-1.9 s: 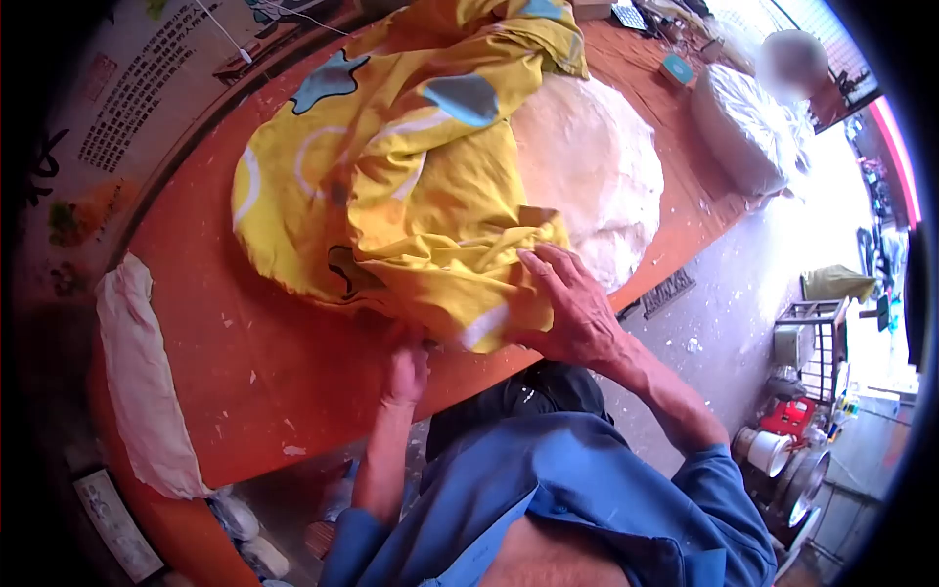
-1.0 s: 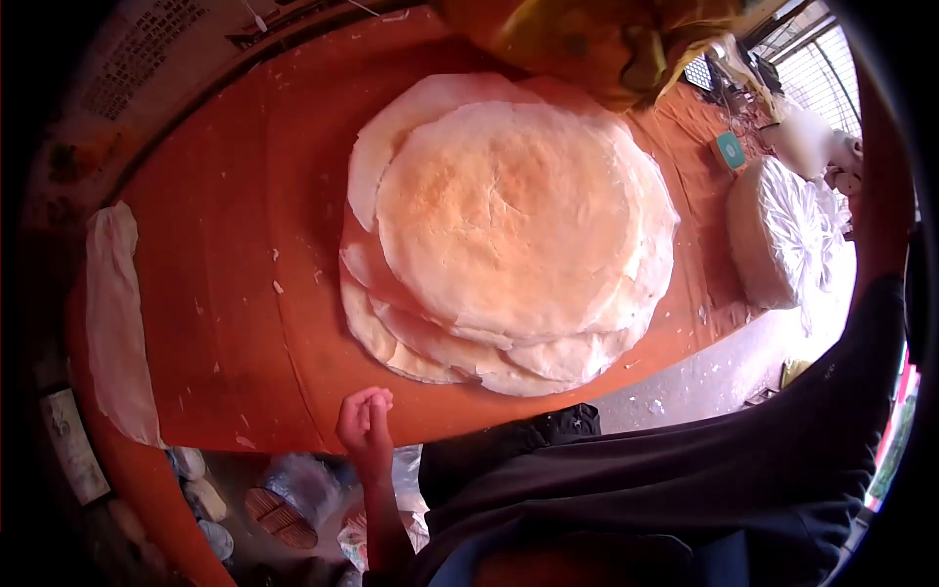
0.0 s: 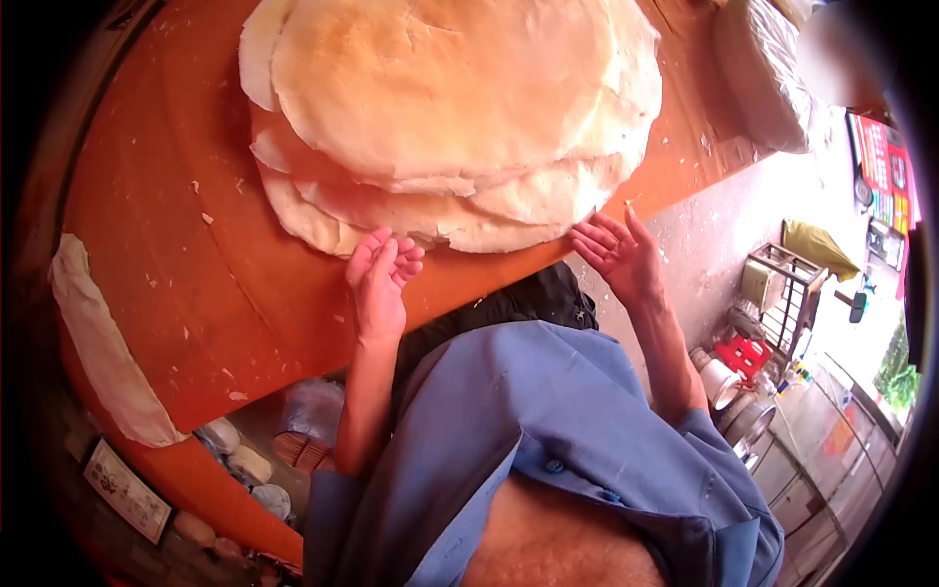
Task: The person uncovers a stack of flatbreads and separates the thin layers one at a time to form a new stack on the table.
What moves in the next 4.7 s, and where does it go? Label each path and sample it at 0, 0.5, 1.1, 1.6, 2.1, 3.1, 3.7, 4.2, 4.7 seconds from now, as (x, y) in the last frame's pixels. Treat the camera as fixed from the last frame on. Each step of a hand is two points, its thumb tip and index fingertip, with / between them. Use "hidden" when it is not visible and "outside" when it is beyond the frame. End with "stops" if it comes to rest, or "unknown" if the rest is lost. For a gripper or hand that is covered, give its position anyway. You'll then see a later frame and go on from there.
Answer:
large stack of flatbreads: (448, 95) (448, 95) (451, 108) (456, 92) (447, 103) (444, 94) (431, 95) (443, 94) (381, 113)
left hand: (388, 243)/(390, 230) (423, 287)/(433, 282) (485, 238)/(497, 208) (495, 166)/(502, 129) (482, 192)/(486, 164) (425, 177)/(450, 156) (391, 287)/(410, 263) (387, 262)/(407, 243) (383, 287)/(403, 261)
right hand: (630, 208)/(594, 214) (594, 236)/(552, 237) (618, 196)/(558, 179) (590, 201)/(555, 198) (553, 194)/(550, 175) (578, 212)/(560, 186) (717, 58)/(707, 35) (424, 19)/outside (351, 77)/outside

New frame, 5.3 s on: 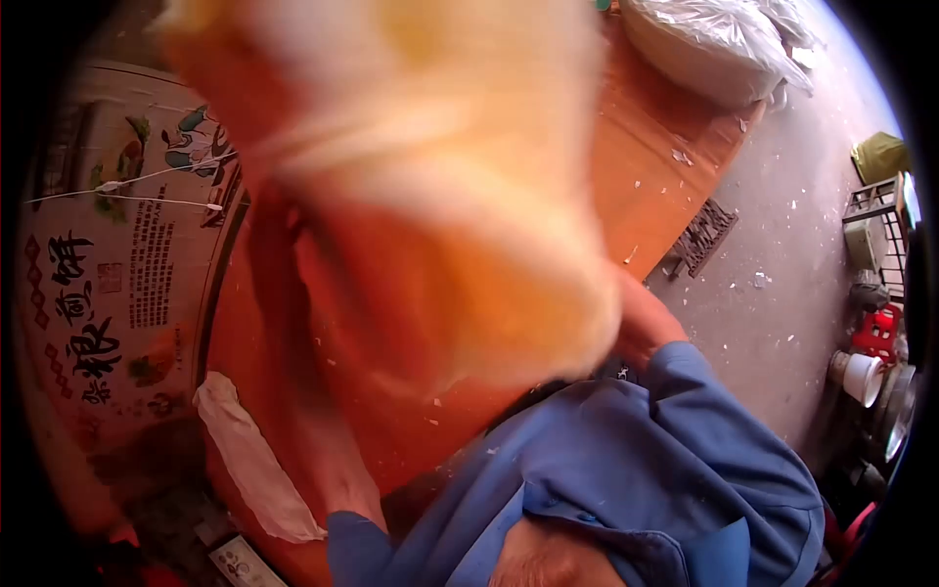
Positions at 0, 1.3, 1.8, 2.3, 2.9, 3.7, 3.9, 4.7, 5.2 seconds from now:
large stack of flatbreads: (433, 176) (440, 235) (426, 237) (442, 230) (437, 239) (429, 254) (454, 249) (437, 263) (447, 257)
left hand: (279, 215)/(300, 188) (454, 295)/(460, 279) (444, 272)/(441, 250) (459, 255)/(455, 239) (371, 282)/(388, 255) (421, 288)/(422, 271) (422, 289)/(429, 272) (428, 312)/(437, 275) (465, 298)/(457, 281)
right hand: (422, 138)/(375, 148) (548, 286)/(522, 256) (514, 290)/(504, 233) (518, 264)/(506, 220) (509, 198)/(499, 192) (455, 168)/(448, 156) (410, 122)/(403, 107) (521, 305)/(511, 283) (526, 277)/(512, 272)

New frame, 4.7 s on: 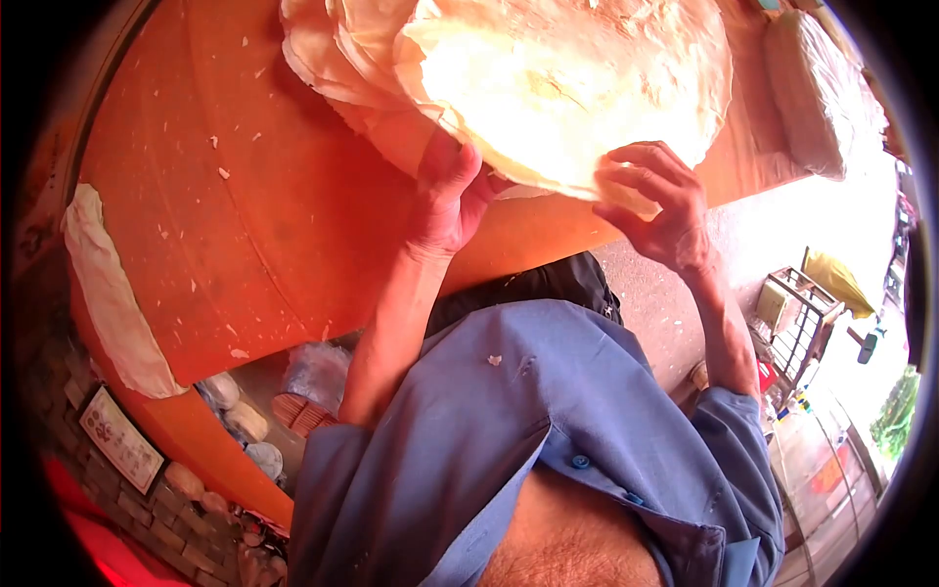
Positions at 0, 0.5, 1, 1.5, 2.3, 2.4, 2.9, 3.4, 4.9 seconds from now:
left hand: (476, 147)/(483, 95) (499, 145)/(485, 115) (484, 144)/(489, 119) (519, 194)/(514, 126) (531, 179)/(518, 102) (533, 179)/(521, 102) (531, 178)/(526, 104) (507, 151)/(501, 120) (453, 157)/(458, 127)
right hand: (599, 204)/(608, 172) (613, 171)/(607, 156) (807, 100)/(813, 82) (601, 166)/(600, 153) (570, 184)/(588, 141) (573, 186)/(591, 136) (579, 173)/(594, 133) (570, 172)/(574, 141) (634, 205)/(637, 162)

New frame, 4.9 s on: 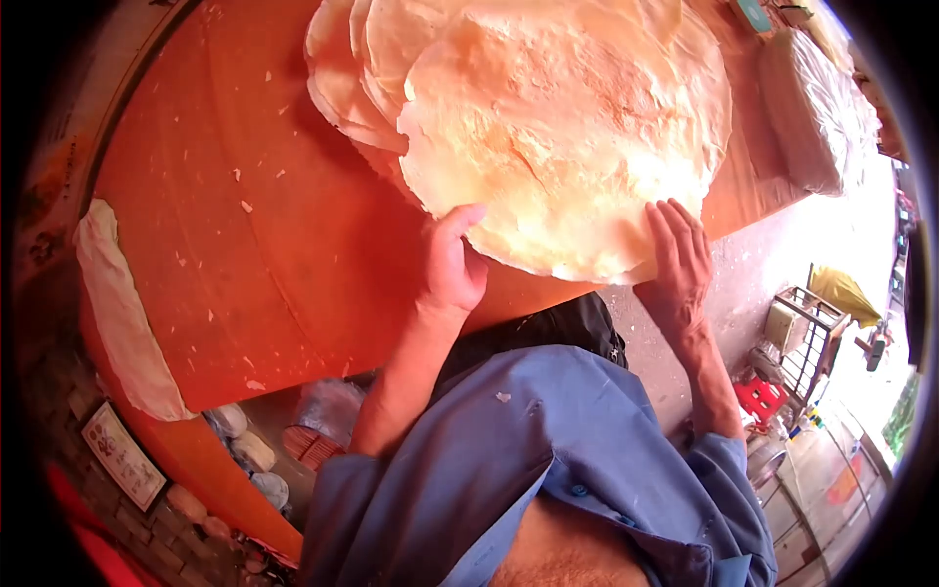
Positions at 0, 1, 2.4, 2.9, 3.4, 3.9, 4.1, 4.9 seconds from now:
thin round flatbread: (565, 139) (528, 123) (298, 268) stops
thin round flatbread: hidden hidden (475, 63) (501, 59) (522, 57) (529, 76) (525, 74) (541, 104)
left hand: (477, 208)/(479, 176) (408, 160)/(406, 143) (279, 340)/(258, 328) (365, 292)/(344, 277) (466, 160)/(488, 137) (499, 144)/(483, 111) (505, 145)/(489, 112) (506, 173)/(477, 150)
right hand: (643, 247)/(646, 207) (650, 89)/(646, 95) (536, 145)/(545, 104) (559, 140)/(546, 123) (590, 129)/(589, 126) (573, 159)/(572, 123) (569, 154)/(568, 119) outside

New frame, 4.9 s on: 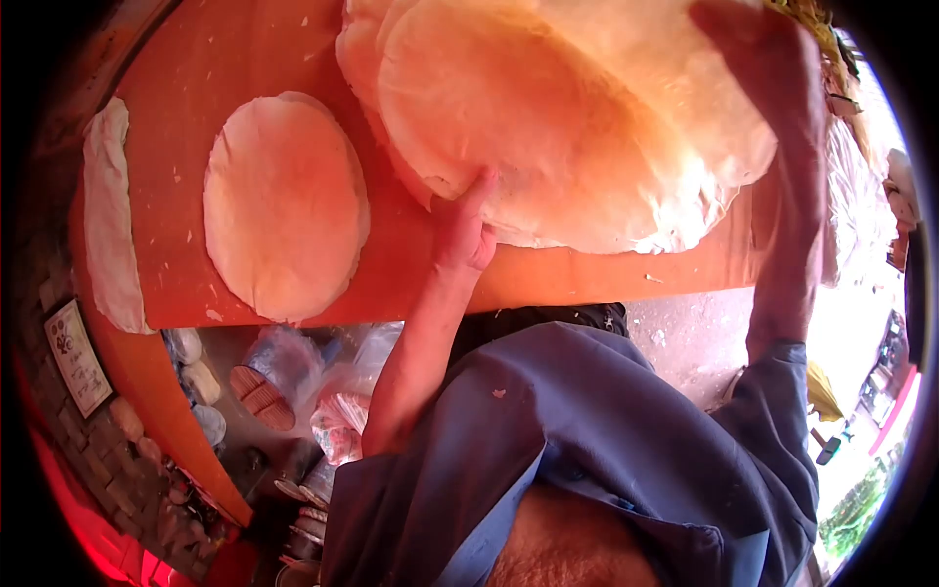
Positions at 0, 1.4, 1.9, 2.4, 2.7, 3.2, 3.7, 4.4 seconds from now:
thin round flatbread: (543, 110) (549, 124) (527, 118) (533, 125) (532, 118) (551, 102) (566, 106) (568, 102)
left hand: (494, 169)/(475, 140) (519, 199)/(508, 170) (495, 204)/(510, 181) (433, 187)/(443, 169) (426, 160)/(395, 156) (449, 141)/(409, 142) (449, 166)/(430, 147) (461, 164)/(461, 151)
right hand: (721, 9)/(741, 12) (702, 82)/(702, 63) (538, 228)/(548, 205) (617, 207)/(635, 163) (680, 144)/(683, 136) (683, 126)/(683, 130) (695, 133)/(708, 130) (688, 100)/(700, 100)

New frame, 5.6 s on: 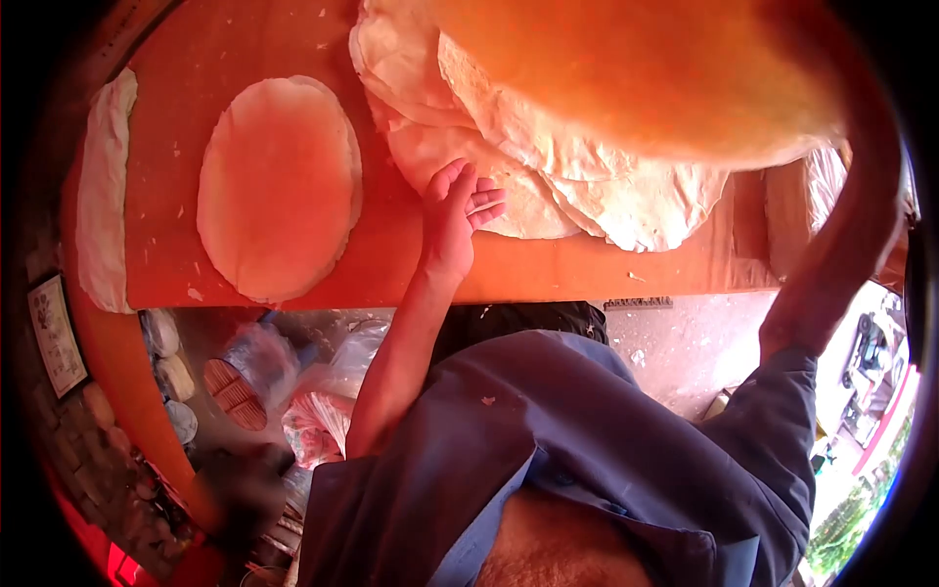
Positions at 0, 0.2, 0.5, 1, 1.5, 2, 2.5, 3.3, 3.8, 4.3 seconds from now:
thin round flatbread: (638, 66) (502, 94) (488, 147) (488, 192) (453, 191) (253, 197) (274, 192) (273, 183) stops
thin round flatbread: hidden hidden (613, 23) (613, 23) (613, 23) (613, 23) (613, 23) (609, 25) (547, 62) (553, 75)
left hand: (469, 168)/(468, 162) (431, 187)/(462, 145) (403, 214)/(422, 185) (414, 257)/(407, 220) (362, 244)/(355, 214) (189, 263)/(187, 242) (214, 251)/(206, 246) (262, 237)/(253, 224) (449, 122)/(489, 122) (471, 113)/(491, 104)

